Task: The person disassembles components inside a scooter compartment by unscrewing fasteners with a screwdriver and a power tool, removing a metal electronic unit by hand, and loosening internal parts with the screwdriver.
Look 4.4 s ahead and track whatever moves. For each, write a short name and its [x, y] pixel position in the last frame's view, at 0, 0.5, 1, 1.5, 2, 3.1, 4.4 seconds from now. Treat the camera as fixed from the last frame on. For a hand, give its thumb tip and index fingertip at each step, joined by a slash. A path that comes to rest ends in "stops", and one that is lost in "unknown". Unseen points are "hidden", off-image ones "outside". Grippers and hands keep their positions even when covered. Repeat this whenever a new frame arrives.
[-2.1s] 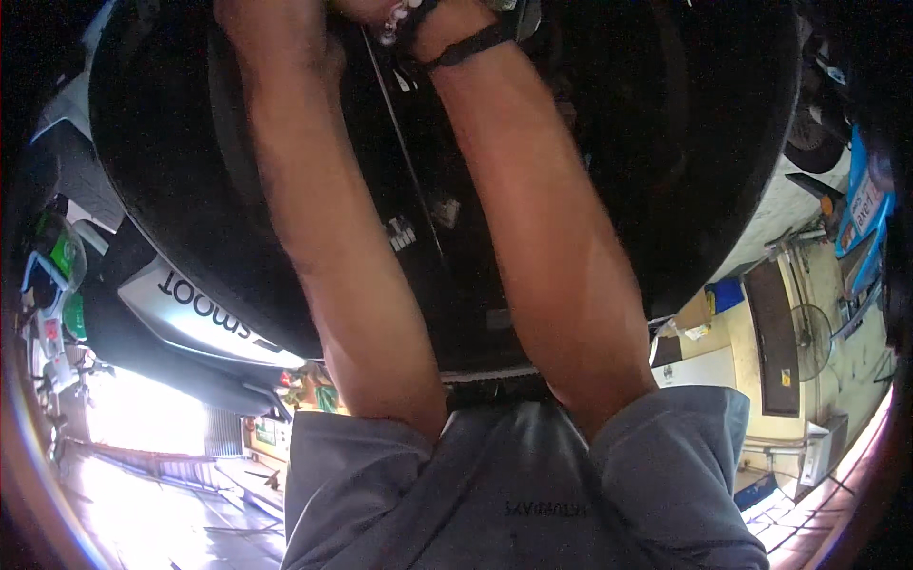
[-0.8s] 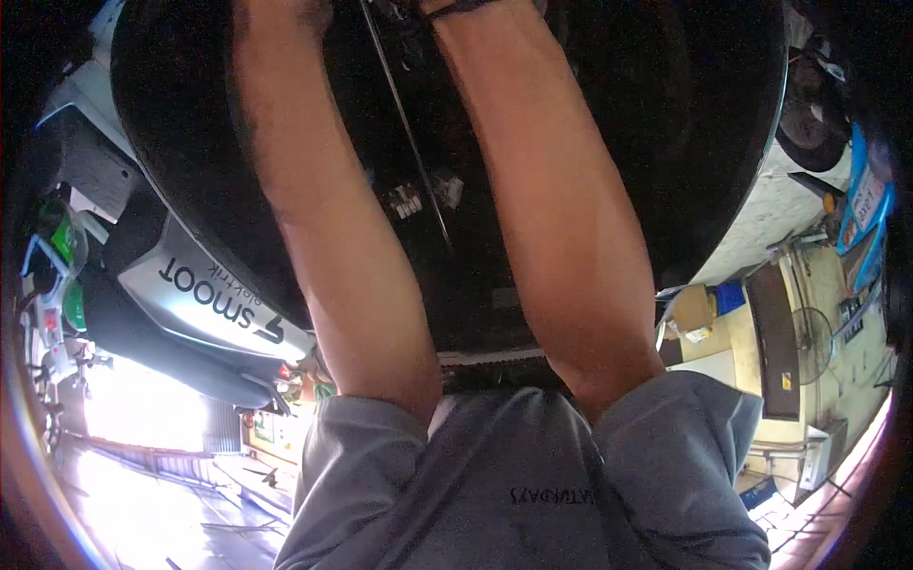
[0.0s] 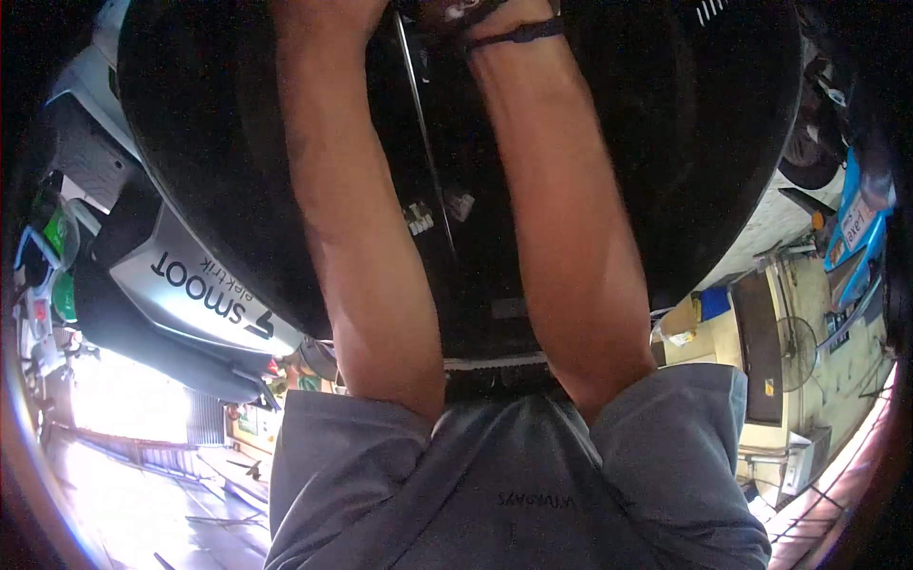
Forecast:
long green-handled screwdriver: [415, 88] [415, 116] [400, 97] [441, 76] [420, 70] [427, 64] [429, 74]
left hand: outside outside outside [425, 94]/[422, 83] [433, 98]/[410, 92] [457, 110]/[428, 117] [439, 105]/[415, 116]

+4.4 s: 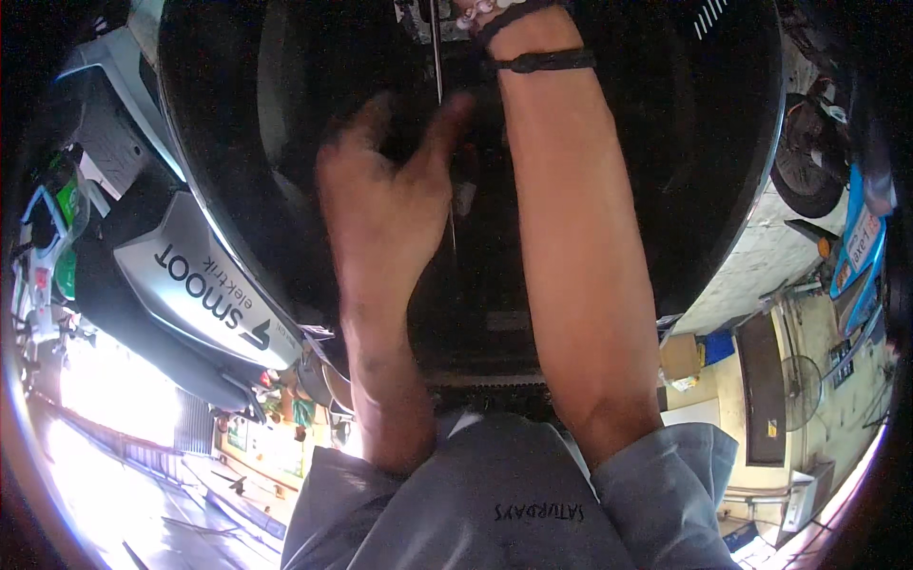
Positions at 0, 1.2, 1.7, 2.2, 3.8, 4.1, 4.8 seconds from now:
long green-handled screwdriver: [438, 74] [413, 69] [441, 36] hidden [544, 113] stops
left hand: [445, 100]/[423, 114] [438, 302]/[422, 281] [439, 306]/[425, 266] [420, 76]/[405, 28] outside [496, 3]/outside outside

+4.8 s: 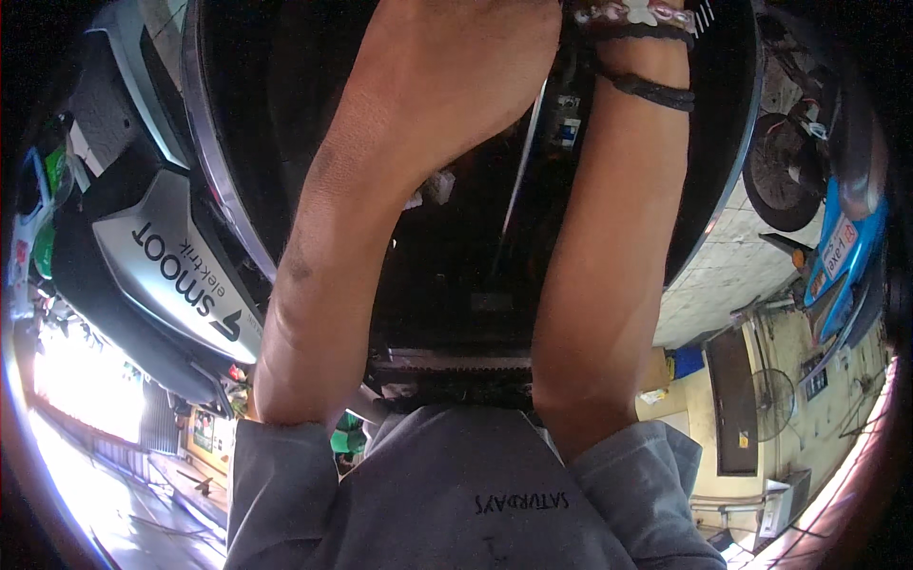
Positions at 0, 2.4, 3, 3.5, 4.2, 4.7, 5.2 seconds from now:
long green-handled screwdriver: [539, 100] [511, 88] [514, 82] [521, 72] [505, 65] [550, 74] [525, 72]

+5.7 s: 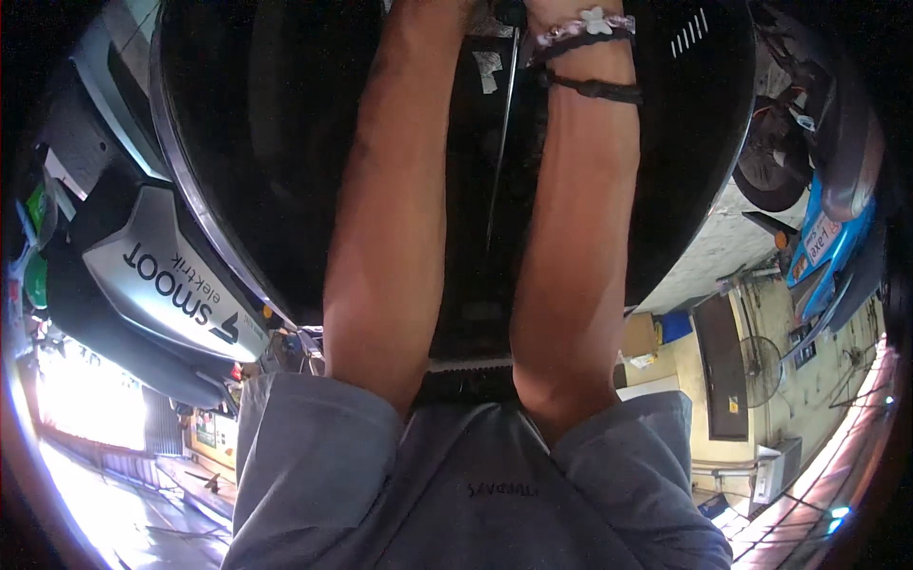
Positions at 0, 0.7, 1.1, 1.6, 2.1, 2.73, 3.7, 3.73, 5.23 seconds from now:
long green-handled screwdriver: [511, 83] [514, 80] [488, 108] [522, 104] [529, 109] [512, 108] [503, 109] [507, 108] [531, 63]
left hand: outside outside outside [502, 145]/[484, 125] [517, 162]/[492, 137] [516, 173]/[497, 145] [519, 171]/[478, 133] [520, 172]/[479, 134] [480, 275]/[472, 249]

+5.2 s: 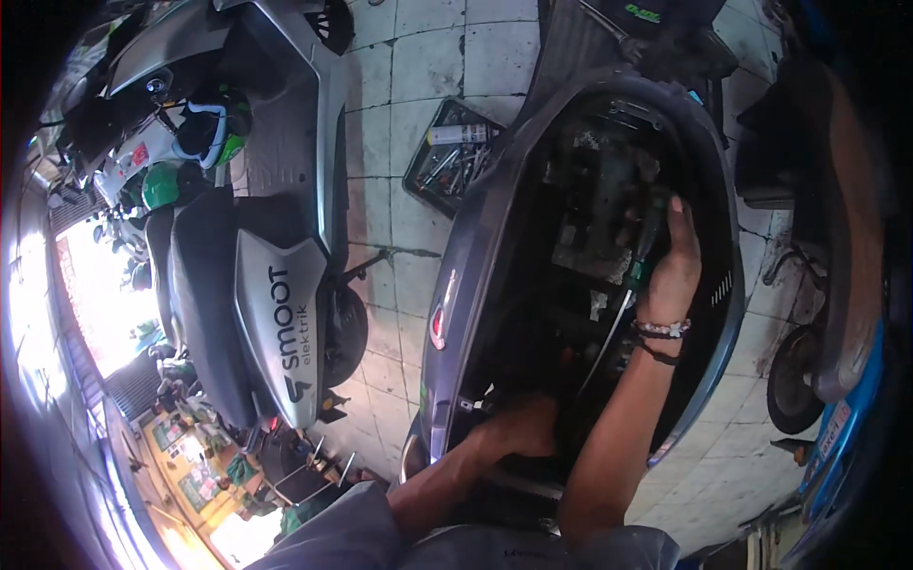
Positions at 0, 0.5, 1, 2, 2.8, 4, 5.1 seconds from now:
long green-handled screwdriver: [623, 305] [610, 302] [650, 295] hidden [687, 298] [669, 308] [636, 316]
left hand: [546, 438]/[544, 422] [544, 435]/[545, 421] [543, 430]/[540, 420] [541, 439]/[526, 419] [560, 396]/[538, 381] [608, 207]/[599, 189] [620, 365]/[619, 357]
right hand: [677, 198]/[660, 190] [662, 193]/[645, 188] [702, 193]/[700, 181] [751, 177]/[752, 169] [754, 176]/[748, 166] [722, 149]/[706, 149] [651, 168]/[657, 186]

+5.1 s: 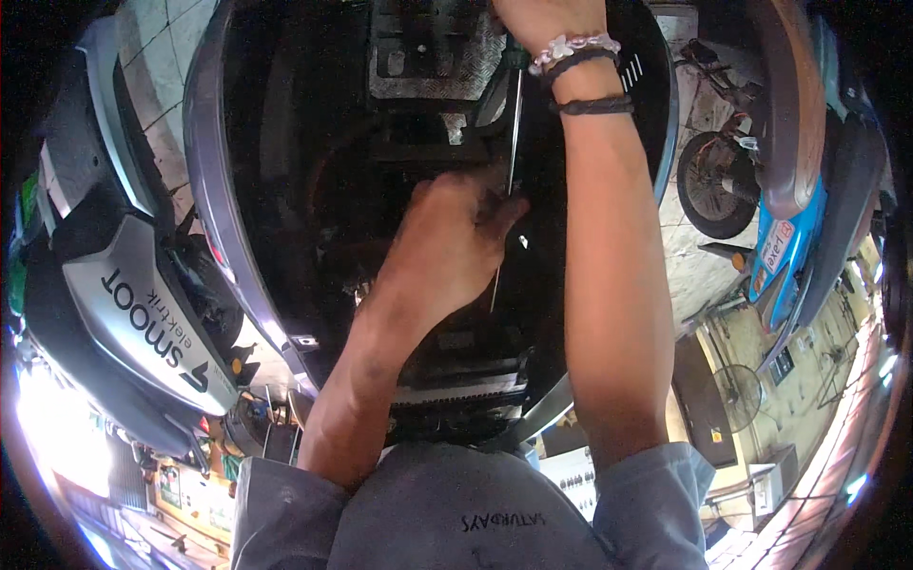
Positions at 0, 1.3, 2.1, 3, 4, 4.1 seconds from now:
long green-handled screwdriver: [516, 121] [498, 130] [494, 130] [498, 131] [516, 143] [508, 136]
left hand: [513, 196]/[507, 185] [497, 204]/[498, 187] [493, 204]/[496, 192] outside outside outside

